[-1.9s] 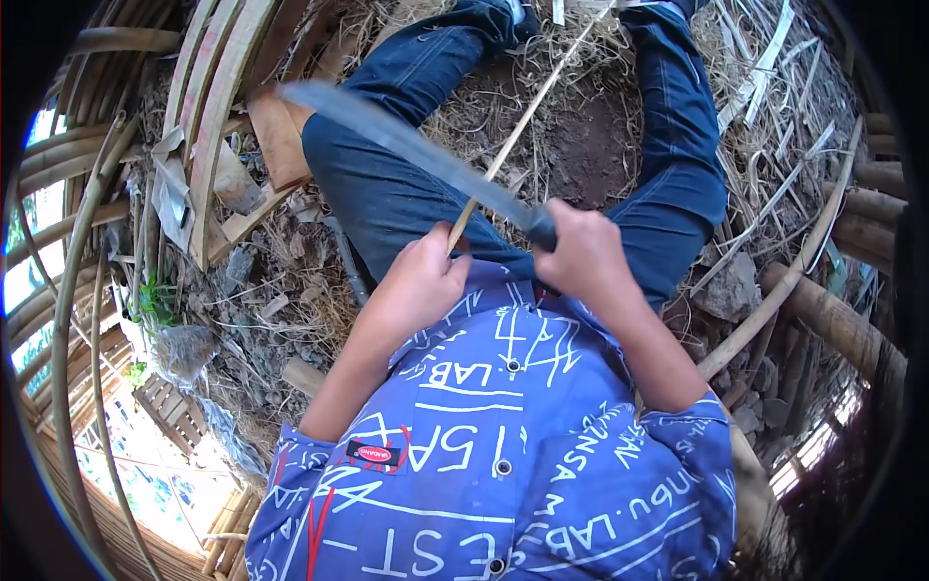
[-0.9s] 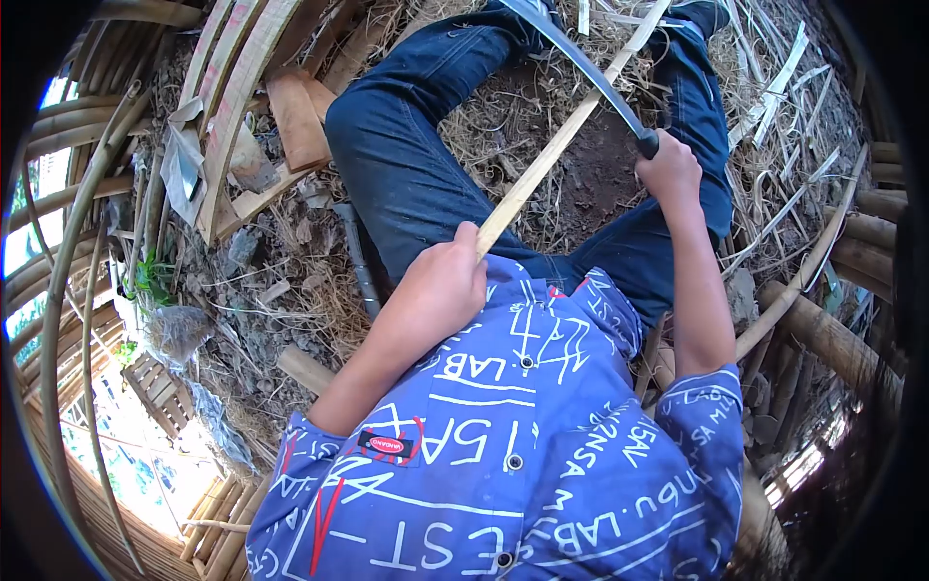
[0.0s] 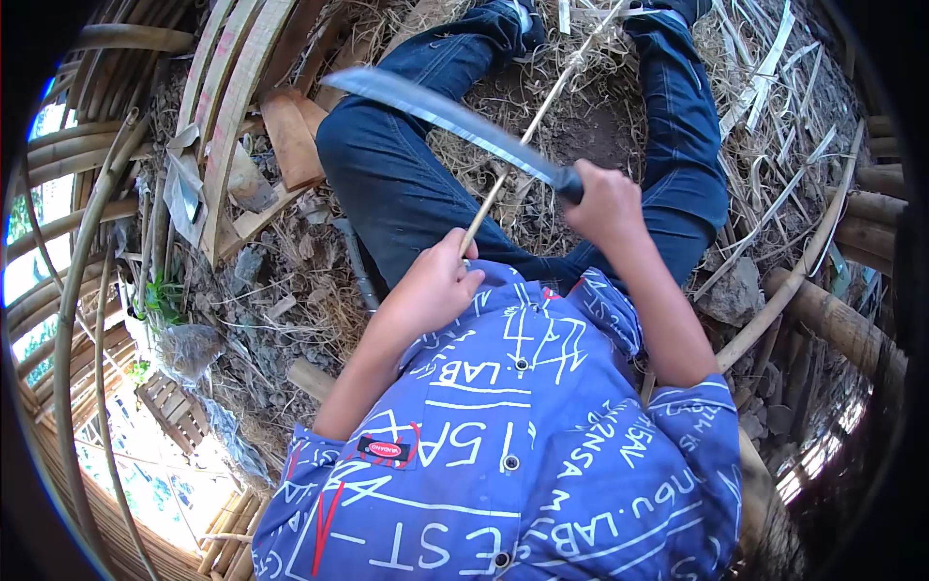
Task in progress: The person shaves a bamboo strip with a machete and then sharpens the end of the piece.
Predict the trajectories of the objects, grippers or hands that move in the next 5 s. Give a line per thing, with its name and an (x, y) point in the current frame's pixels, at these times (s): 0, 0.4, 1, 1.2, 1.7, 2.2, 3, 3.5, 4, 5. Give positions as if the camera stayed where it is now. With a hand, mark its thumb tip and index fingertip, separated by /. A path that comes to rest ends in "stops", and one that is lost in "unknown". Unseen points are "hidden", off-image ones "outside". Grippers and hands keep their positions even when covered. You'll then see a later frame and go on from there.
machete with dark handle: (472, 128) (513, 78) (566, 64) (475, 118) (430, 179) (519, 80) (545, 48) (577, 49) (558, 63) (589, 52)
left hand: (477, 271)/(469, 255) (476, 265)/(464, 248) (479, 267)/(468, 250) (490, 264)/(479, 249) (488, 281)/(478, 253) (494, 298)/(485, 264) (483, 302)/(476, 267) (475, 327)/(470, 286) (459, 328)/(455, 289) (460, 334)/(461, 297)
right hand: (573, 194)/(581, 179) (593, 148)/(601, 136) (618, 143)/(624, 139) (560, 218)/(563, 209) (543, 225)/(547, 205) (601, 142)/(605, 129) (614, 110)/(619, 100) (645, 107)/(652, 96) (638, 129)/(646, 118) (666, 111)/(670, 98)

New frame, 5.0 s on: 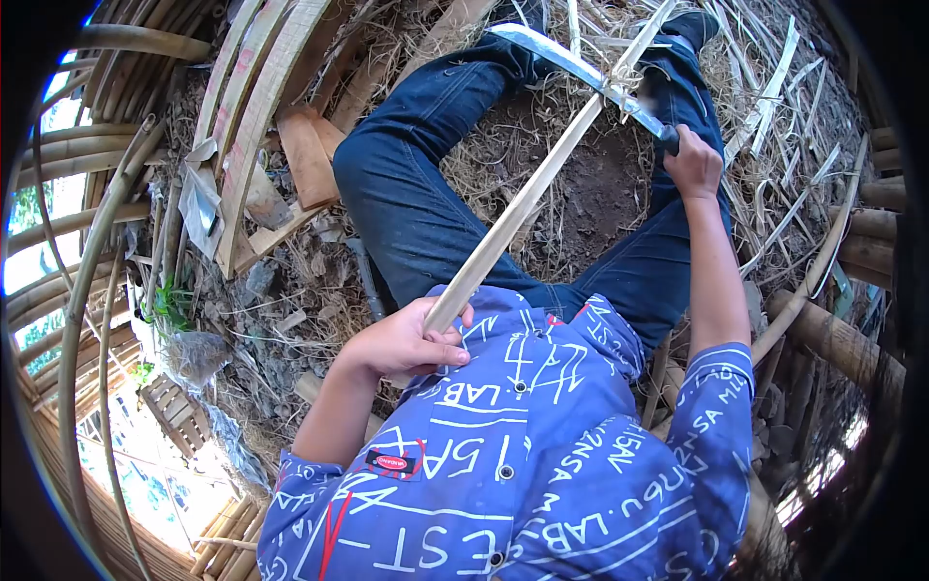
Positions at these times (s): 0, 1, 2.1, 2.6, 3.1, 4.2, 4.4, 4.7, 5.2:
machete with dark handle: (598, 81) (654, 89) (586, 82) (603, 77) (582, 97) (584, 78) (562, 101) (629, 52) (576, 95)
long flat bamboo strip: (550, 167) (528, 162) (528, 153) (529, 168) (532, 170) (534, 175) (522, 179) (533, 188) (527, 173)
left hand: (468, 359)/(470, 323) (456, 342)/(452, 305) (454, 336)/(448, 298) (460, 342)/(458, 306) (463, 348)/(460, 310) (463, 373)/(461, 328) (456, 366)/(453, 324) (455, 387)/(454, 343) (463, 354)/(460, 313)
right hand: (671, 140)/(676, 127) (665, 135)/(664, 126) (654, 147)/(656, 135) (685, 116)/(679, 100) (671, 135)/(673, 119) (668, 124)/(673, 111) (654, 139)/(657, 121) (691, 117)/(694, 105) (663, 156)/(665, 143)

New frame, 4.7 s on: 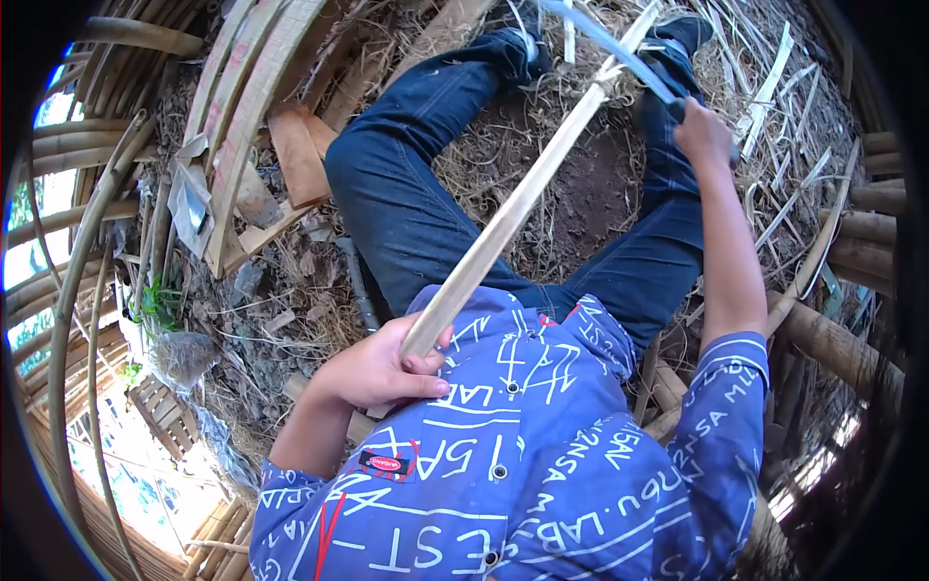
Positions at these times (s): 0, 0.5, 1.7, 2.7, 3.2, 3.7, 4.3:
machete with dark handle: (624, 55) (570, 97) (580, 87) (578, 86) (575, 94) (621, 60) (423, 207)
long flat bamboo strip: (528, 189) (522, 174) (527, 174) (512, 189) (527, 191) (524, 185) (517, 170)
left hand: (449, 388)/(448, 344) (458, 354)/(453, 314) (460, 367)/(457, 323) (443, 337)/(445, 326) (458, 311)/(459, 330) (469, 314)/(462, 319) (471, 324)/(464, 296)
right hand: (684, 121)/(687, 109) (655, 159)/(658, 145) (651, 142)/(656, 132) (653, 145)/(656, 133) (663, 137)/(664, 122) (676, 139)/(684, 130) (499, 279)/(519, 261)

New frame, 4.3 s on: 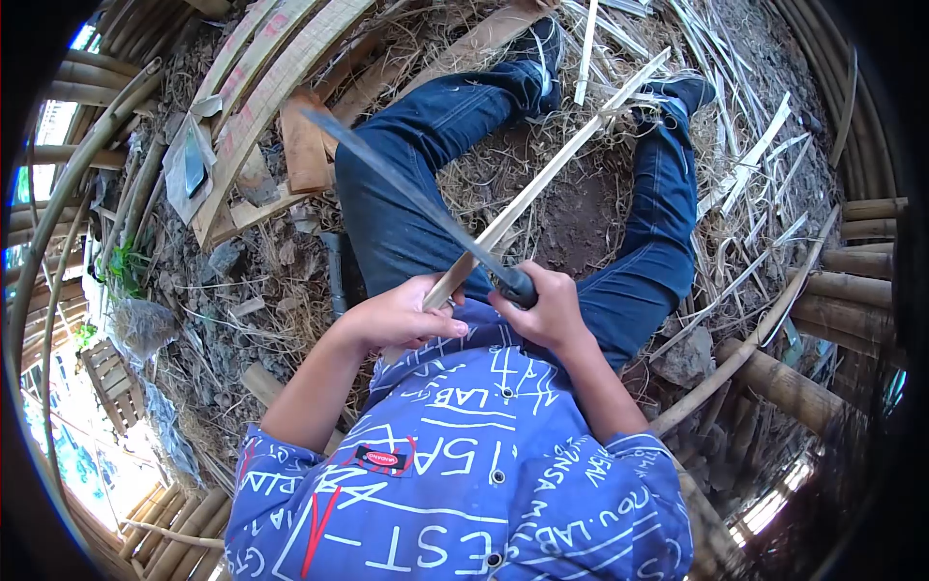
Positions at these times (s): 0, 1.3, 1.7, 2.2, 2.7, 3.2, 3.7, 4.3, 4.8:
machete with dark handle: (433, 212) (542, 124) (556, 116) (570, 107) (459, 208) (419, 258) (466, 215) (543, 148) (542, 142)
long flat bamboo strip: (531, 193) (546, 175) (545, 180) (541, 182) (566, 159) (583, 155) (587, 154) (585, 157) (589, 150)
left hand: (468, 328)/(461, 303) (469, 343)/(463, 308) (463, 351)/(459, 315) (456, 359)/(451, 321) (456, 336)/(452, 306) (465, 336)/(463, 305) (463, 342)/(462, 303) (458, 354)/(459, 311) (451, 351)/(453, 308)
right hand: (495, 291)/(514, 277) (568, 185)/(597, 193) (581, 169)/(610, 180) (594, 157)/(622, 171) (521, 269)/(548, 258) (487, 307)/(517, 289) (516, 261)/(547, 251) (574, 198)/(600, 205) (574, 199)/(598, 204)

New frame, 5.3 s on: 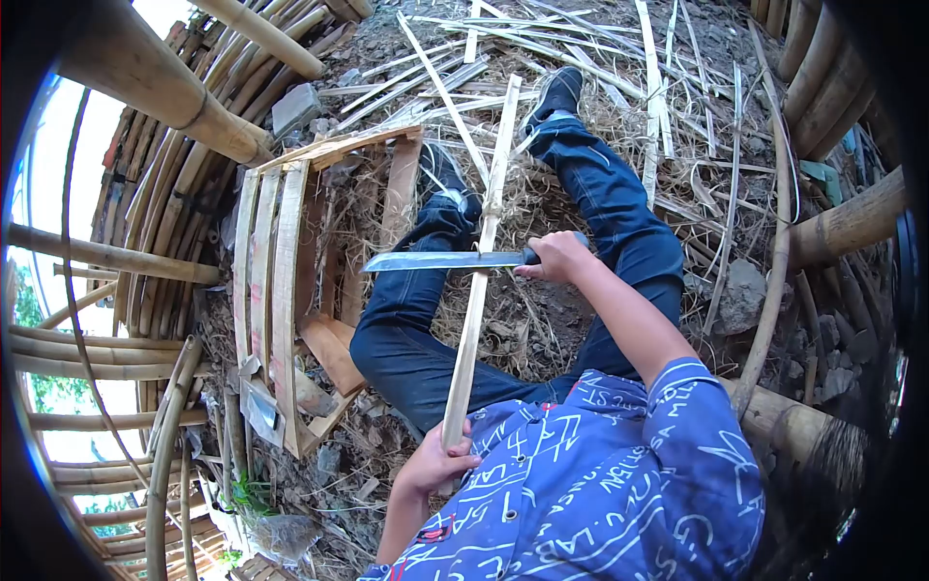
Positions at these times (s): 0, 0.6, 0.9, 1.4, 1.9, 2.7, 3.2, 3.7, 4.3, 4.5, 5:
machete with dark handle: (464, 260) (465, 248) (474, 233) (481, 234) (475, 247) (411, 382) (454, 265) (478, 204) (449, 262) (424, 325) (425, 337)
long flat bamboo strip: (485, 253) (478, 264) (476, 266) (478, 268) (480, 267) (483, 254) (481, 250) (486, 254) (469, 263) (471, 271) (484, 260)
left hand: (482, 460)/(470, 428) (471, 466)/(460, 435) (459, 475)/(452, 443) (452, 478)/(448, 448) (461, 468)/(455, 442) (473, 417)/(452, 407) (473, 420)/(457, 408) (475, 435)/(458, 418) (466, 431)/(453, 416) (465, 444)/(457, 422) (482, 418)/(472, 401)
right hand: (515, 270)/(543, 251) (515, 257)/(541, 240) (525, 243)/(552, 226) (528, 257)/(556, 242) (527, 265)/(556, 254) (478, 391)/(504, 371) (515, 286)/(545, 274) (524, 231)/(555, 228) (508, 298)/(533, 300) (493, 354)/(516, 351) (500, 373)/(518, 362)

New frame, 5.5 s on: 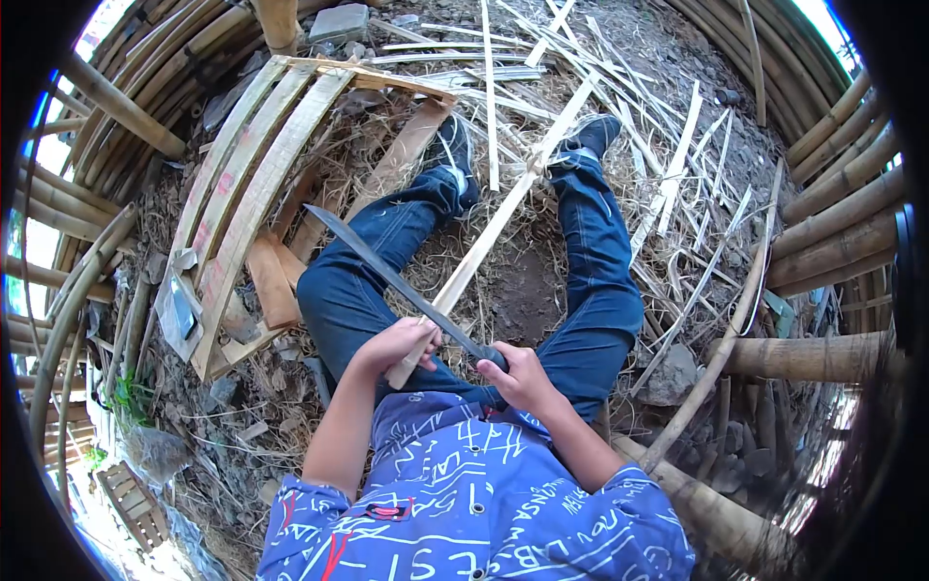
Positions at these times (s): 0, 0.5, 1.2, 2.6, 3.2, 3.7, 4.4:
machete with dark handle: (411, 295) (444, 270) (467, 269) (481, 220) (407, 302) (446, 257) (424, 298)
long flat bamboo strip: (493, 229) (515, 228) (501, 246) (491, 251) (500, 246) (491, 253) (501, 243)
left hand: (436, 319)/(435, 339) (469, 344)/(458, 329) (461, 363)/(463, 350) (450, 349)/(438, 354) (462, 366)/(455, 351) (453, 375)/(445, 355) (436, 335)/(435, 354)
right hand: (476, 361)/(484, 363) (487, 336)/(494, 349) (493, 321)/(495, 349) (504, 272)/(525, 285) (467, 335)/(497, 330) (488, 307)/(518, 303) (480, 331)/(510, 324)

